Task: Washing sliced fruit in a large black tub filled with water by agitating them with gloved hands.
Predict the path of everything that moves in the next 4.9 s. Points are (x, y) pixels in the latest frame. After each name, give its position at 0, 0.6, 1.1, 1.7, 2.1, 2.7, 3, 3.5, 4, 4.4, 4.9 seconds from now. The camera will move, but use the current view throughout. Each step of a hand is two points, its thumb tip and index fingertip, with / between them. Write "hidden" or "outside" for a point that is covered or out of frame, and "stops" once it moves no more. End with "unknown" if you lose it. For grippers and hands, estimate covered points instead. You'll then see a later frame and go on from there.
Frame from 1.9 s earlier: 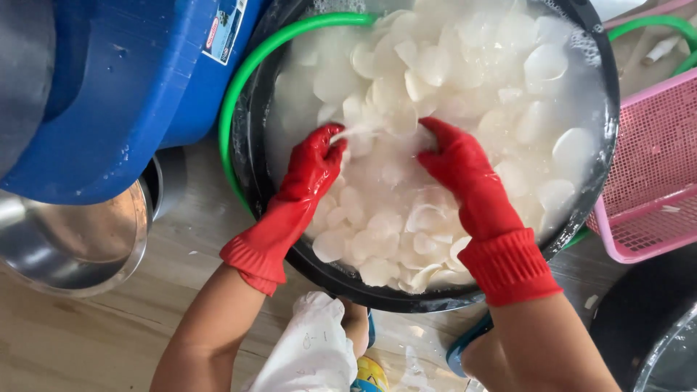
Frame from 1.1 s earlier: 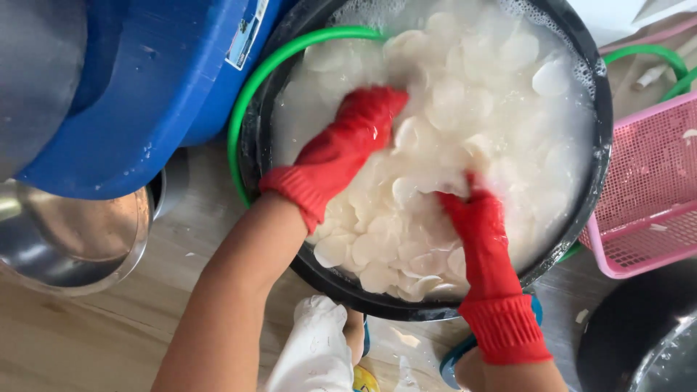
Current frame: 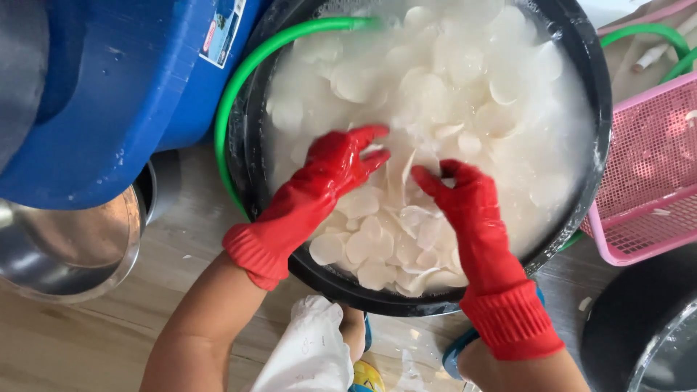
left hand: (386, 152)/(382, 125) (398, 144)/(404, 98) (379, 103)/(375, 89) (360, 116)/(343, 87) (395, 110)/(382, 91) (388, 139)/(379, 119) (358, 138)/(344, 110) (350, 130)/(344, 111) (336, 164)/(343, 130) (354, 146)/(350, 129) (359, 157)/(355, 136)
right hand: (419, 176)/(438, 161) (449, 146)/(485, 104) (418, 140)/(441, 116) (421, 166)/(440, 156) (442, 154)/(457, 131) (425, 144)/(452, 148) (428, 139)/(442, 137) (400, 156)/(424, 144) (439, 165)/(454, 158) (437, 161)/(459, 154) (427, 174)/(434, 164)

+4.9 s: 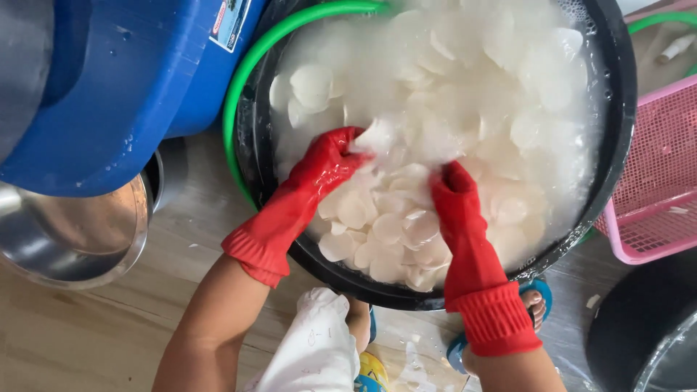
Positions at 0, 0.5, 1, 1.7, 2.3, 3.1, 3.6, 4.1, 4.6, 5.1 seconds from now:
left hand: (369, 150)/(366, 128) (371, 146)/(375, 107) (315, 156)/(310, 131) (304, 163)/(302, 141) (299, 168)/(297, 146) (298, 160)/(298, 139) stops
right hand: (439, 168)/(446, 159) (433, 170)/(442, 137) (468, 164)/(514, 129) (479, 142)/(517, 139) (431, 103)/(466, 94) (438, 138)/(462, 136) (372, 134)/(380, 91) (365, 175)/(364, 132) (413, 153)/(422, 127) (429, 160)/(453, 141)

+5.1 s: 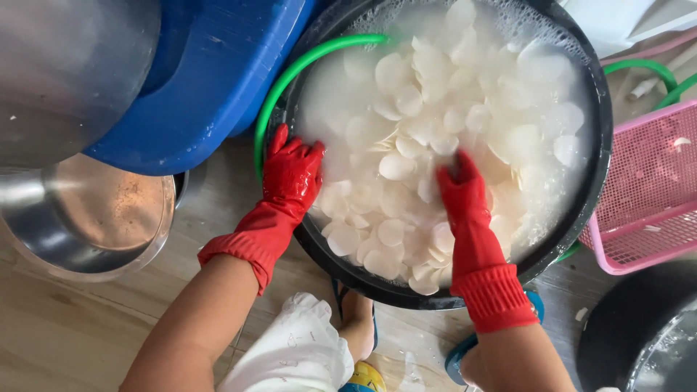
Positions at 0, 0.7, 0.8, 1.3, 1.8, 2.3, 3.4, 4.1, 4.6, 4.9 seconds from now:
right hand: (438, 169)/(458, 154) (402, 131)/(403, 106) (421, 129)/(423, 114) (436, 164)/(451, 136) (468, 176)/(502, 156) (453, 177)/(489, 151) (439, 168)/(451, 171) (431, 193)/(448, 182) (448, 186)/(462, 179) (457, 190)/(464, 199)

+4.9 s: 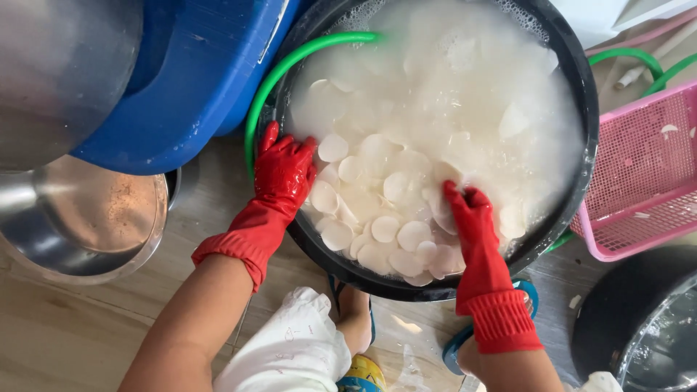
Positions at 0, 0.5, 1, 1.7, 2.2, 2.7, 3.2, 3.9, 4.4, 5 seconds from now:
left hand: (312, 164)/(311, 145) (311, 165)/(311, 144) (311, 165)/(311, 144) (312, 163)/(312, 145) (309, 166)/(311, 145) (311, 163)/(311, 142) (312, 163)/(311, 144) (367, 159)/(359, 132) (387, 154)/(383, 142) (369, 150)/(356, 131)
right hand: (446, 184)/(455, 192) (439, 175)/(459, 155) (397, 174)/(405, 155) (406, 191)/(419, 167) (370, 159)/(376, 150) (411, 162)/(425, 158) (433, 170)/(457, 162) (474, 197)/(504, 177) (455, 180)/(484, 157) (461, 187)/(492, 164)

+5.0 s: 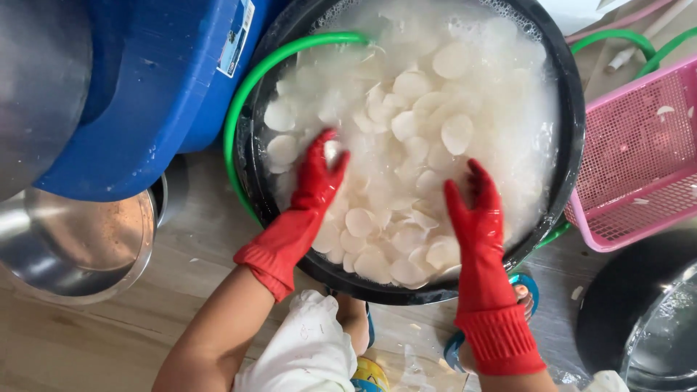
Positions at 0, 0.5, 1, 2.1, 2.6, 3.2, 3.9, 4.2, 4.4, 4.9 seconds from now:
left hand: (352, 154)/(338, 136) (365, 174)/(356, 128) (367, 162)/(353, 122) (335, 205)/(320, 184) (385, 173)/(368, 162) (374, 176)/(355, 141) (352, 172)/(343, 152) (334, 169)/(329, 156) (348, 179)/(345, 168) (365, 109)/(351, 85)
right hand: (442, 187)/(473, 162) (406, 197)/(440, 169) (410, 190)/(436, 159) (440, 241)/(467, 209) (413, 183)/(429, 165) (428, 171)/(452, 163) (418, 200)/(456, 179) (430, 204)/(464, 188) (415, 209)/(439, 186) (483, 186)/(504, 161)

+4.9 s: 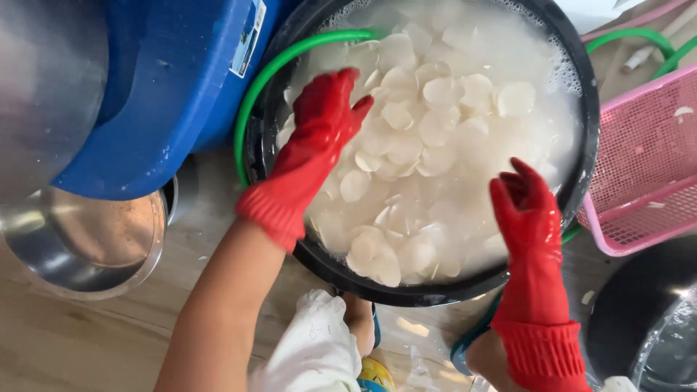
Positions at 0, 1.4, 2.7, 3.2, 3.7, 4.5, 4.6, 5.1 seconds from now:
left hand: (375, 107)/(361, 82) (369, 122)/(384, 120) (387, 148)/(381, 130) (363, 164)/(357, 118) (411, 158)/(394, 153) (381, 162)/(372, 143) (365, 154)/(358, 141) (361, 172)/(358, 165)
right hand: (494, 186)/(516, 161) (402, 144)/(442, 128) (437, 163)/(451, 158) (439, 188)/(455, 159) (430, 186)/(431, 190) (446, 172)/(464, 167) (468, 167)/(479, 168) (448, 193)/(456, 184)

